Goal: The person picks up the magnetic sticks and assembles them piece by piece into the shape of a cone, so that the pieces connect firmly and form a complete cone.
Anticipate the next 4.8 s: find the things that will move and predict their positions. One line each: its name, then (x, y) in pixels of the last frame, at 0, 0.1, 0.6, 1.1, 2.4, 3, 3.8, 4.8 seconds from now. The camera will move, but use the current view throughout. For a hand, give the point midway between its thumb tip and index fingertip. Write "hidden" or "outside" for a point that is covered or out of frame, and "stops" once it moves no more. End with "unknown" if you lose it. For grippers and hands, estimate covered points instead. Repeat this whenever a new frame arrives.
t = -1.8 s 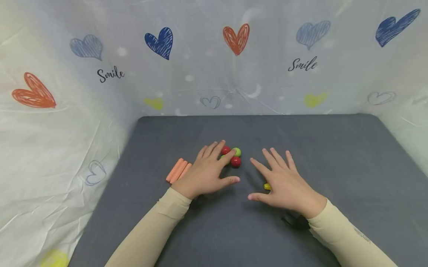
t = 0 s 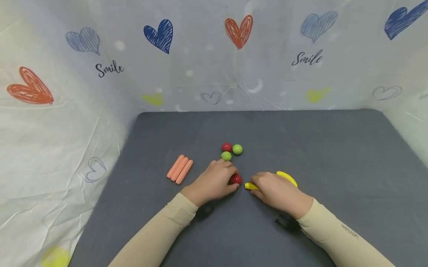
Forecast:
red magnetic ball: (236, 179) (235, 182) (234, 187) (238, 198) (241, 199) stops
curved yellow magnetic stick: (252, 186) (250, 186) (246, 184) (244, 187) (235, 179) hidden hidden hidden
curved yellow magnetic stick: (282, 179) (282, 179) (282, 179) (282, 179) hidden (272, 177) (264, 185) (252, 191)
left hand: (236, 182) (235, 184) (235, 189) (237, 199) (238, 205) (238, 204) (238, 203) (244, 203)
right hand: (253, 193) (250, 193) (246, 189) (242, 188) (255, 177) (272, 180) (264, 179) (251, 186)

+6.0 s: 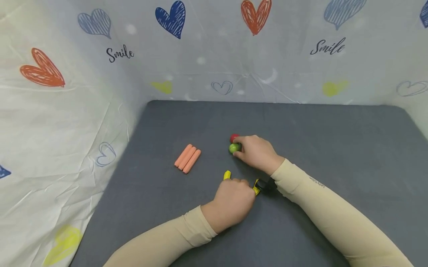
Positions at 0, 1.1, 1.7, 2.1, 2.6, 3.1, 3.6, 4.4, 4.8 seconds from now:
green magnetic ball: (234, 148) (258, 174) (260, 182) (258, 188) stops
curved yellow magnetic stick: (257, 189) (258, 189) (249, 196) (244, 198) stops
curved yellow magnetic stick: (300, 172) (300, 172) (300, 172) (300, 172) (296, 171) (294, 170) (286, 172) (257, 170) (256, 170)
left hand: (241, 200) (244, 198) (240, 186) (227, 176) (229, 175) (231, 171) stops
right hand: (231, 151) (257, 176) (261, 185) (260, 191) (272, 178) (290, 171) (281, 172) (254, 169) (253, 170)

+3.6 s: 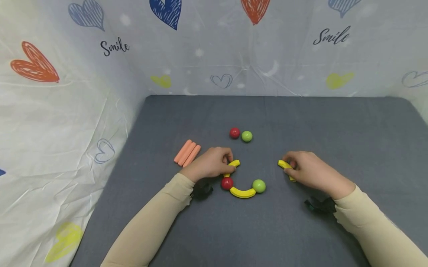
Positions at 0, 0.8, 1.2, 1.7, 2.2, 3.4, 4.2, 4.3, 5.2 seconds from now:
green magnetic ball: (247, 136) (247, 136) (247, 136) (247, 136) (245, 136) (243, 158) (244, 158) (244, 159) (240, 160)
curved yellow magnetic stick: (288, 168) (258, 166) (257, 166) (257, 169) (257, 169) (257, 169) (257, 168) stops
straight peach magnetic stick: (192, 156) (192, 156) (192, 156) (192, 156) (192, 156) (192, 156) (192, 156) (192, 156) (210, 153)
left hand: (232, 168) (233, 167) (233, 167) (232, 167) (232, 167) (232, 166) (232, 165) (227, 161) (207, 157)
right hand: (282, 168) (255, 165) (254, 166) (251, 150) (243, 136) (240, 160) (244, 161) (244, 162) (246, 169)

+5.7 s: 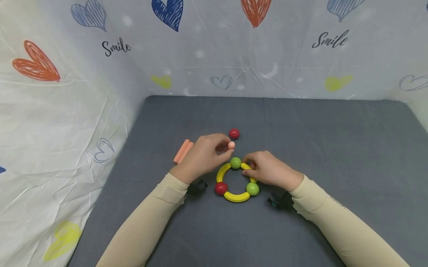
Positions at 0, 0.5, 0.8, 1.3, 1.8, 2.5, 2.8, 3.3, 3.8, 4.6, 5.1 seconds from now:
red magnetic ball: (221, 188) (220, 189) (220, 189) (220, 187) (217, 181) (219, 171) (223, 169) (226, 163) (227, 163) (232, 159) (240, 161)
green magnetic ball: (252, 189) (252, 189) (252, 189) (252, 190) (248, 193) (239, 196) (235, 197) (231, 193) (229, 191) (217, 183) (216, 176)
green magnetic ball: (235, 162) (236, 164) (236, 164) (235, 163) (239, 163) (247, 168) (252, 172) (254, 174) (253, 174) (248, 183) (244, 190)
curved yellow magnetic stick: (222, 171) (220, 175) (220, 175) (222, 170) (225, 166) (233, 163) (238, 164) (241, 162) (241, 161) (244, 164) (249, 171)
curved yellow magnetic stick: (236, 197) (236, 198) (236, 198) (235, 197) (230, 195) (222, 188) (221, 186) (221, 179) (219, 177) (220, 165) (227, 161)
curved yellow magnetic stick: (249, 171) (249, 171) (251, 176) (252, 178) (253, 179) (251, 186) (250, 190) (247, 191) (245, 191) (230, 192) (227, 190)
straight peach magnetic stick: (231, 147) (238, 152) (238, 153) (239, 156) (243, 156) (249, 162) (253, 166) (254, 167) (254, 168) (246, 175) (242, 180)
straight peach magnetic stick: (186, 152) (186, 152) (186, 152) hidden hidden hidden (211, 150) (224, 147) (227, 151) (232, 148) (241, 150)
left hand: (231, 151) (237, 157) (237, 158) (222, 153) (189, 150) (199, 151) (208, 153) (223, 148) (226, 152) (216, 169) (225, 164)
right hand: (241, 171) (240, 171) (233, 164) (234, 168) (239, 168) (247, 172) (250, 176) (251, 176) (250, 177) (245, 188) (248, 186)

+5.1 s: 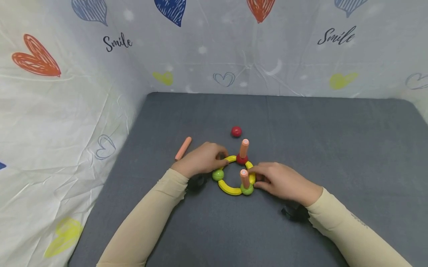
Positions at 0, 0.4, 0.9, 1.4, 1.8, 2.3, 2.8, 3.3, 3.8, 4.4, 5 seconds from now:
red magnetic ball: (242, 159) (242, 159) (248, 159) stops
red magnetic ball: (236, 131) (236, 131) (236, 131) (236, 131) (236, 131) (236, 131) (236, 131) (236, 131) (240, 134) (257, 128) (255, 135)
green magnetic ball: (218, 174) (218, 173) (220, 167) (222, 162) stops
green magnetic ball: (247, 189) (246, 189) (243, 189) (241, 188) stops
curved yellow magnetic stick: (229, 189) (227, 188) (225, 183) (225, 179) stops
straight peach magnetic stick: (244, 148) (245, 149) (251, 149) stops
straight peach magnetic stick: (183, 148) (194, 146) (206, 143) (218, 141) (226, 150) stops
left hand: (227, 162) (204, 141) (192, 148) (219, 145) (226, 152) (224, 159) (223, 165) (223, 165) (222, 165) (222, 158) (222, 157)
right hand: (251, 185) (248, 183) (248, 186) (248, 186) (248, 186) (248, 184) (258, 151) (237, 131) (238, 135) (255, 129) (253, 138)

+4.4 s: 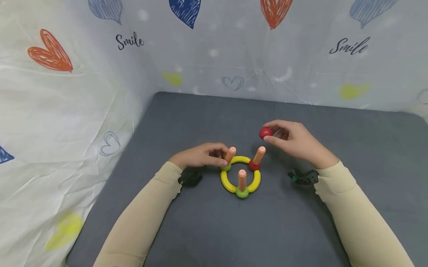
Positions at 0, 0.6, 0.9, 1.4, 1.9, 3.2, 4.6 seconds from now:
red magnetic ball: (265, 133) (264, 141) (260, 144) (259, 147) (244, 149) (243, 150) (246, 158)
straight peach magnetic stick: (259, 156) (259, 156) (257, 158) (256, 159) (250, 159) hidden hidden
left hand: (228, 162) (228, 161) (228, 161) (228, 161) (229, 162) (237, 187) (235, 170)
right hand: (263, 134) (261, 143) (257, 146) (256, 151) (242, 152) (241, 151) (243, 162)

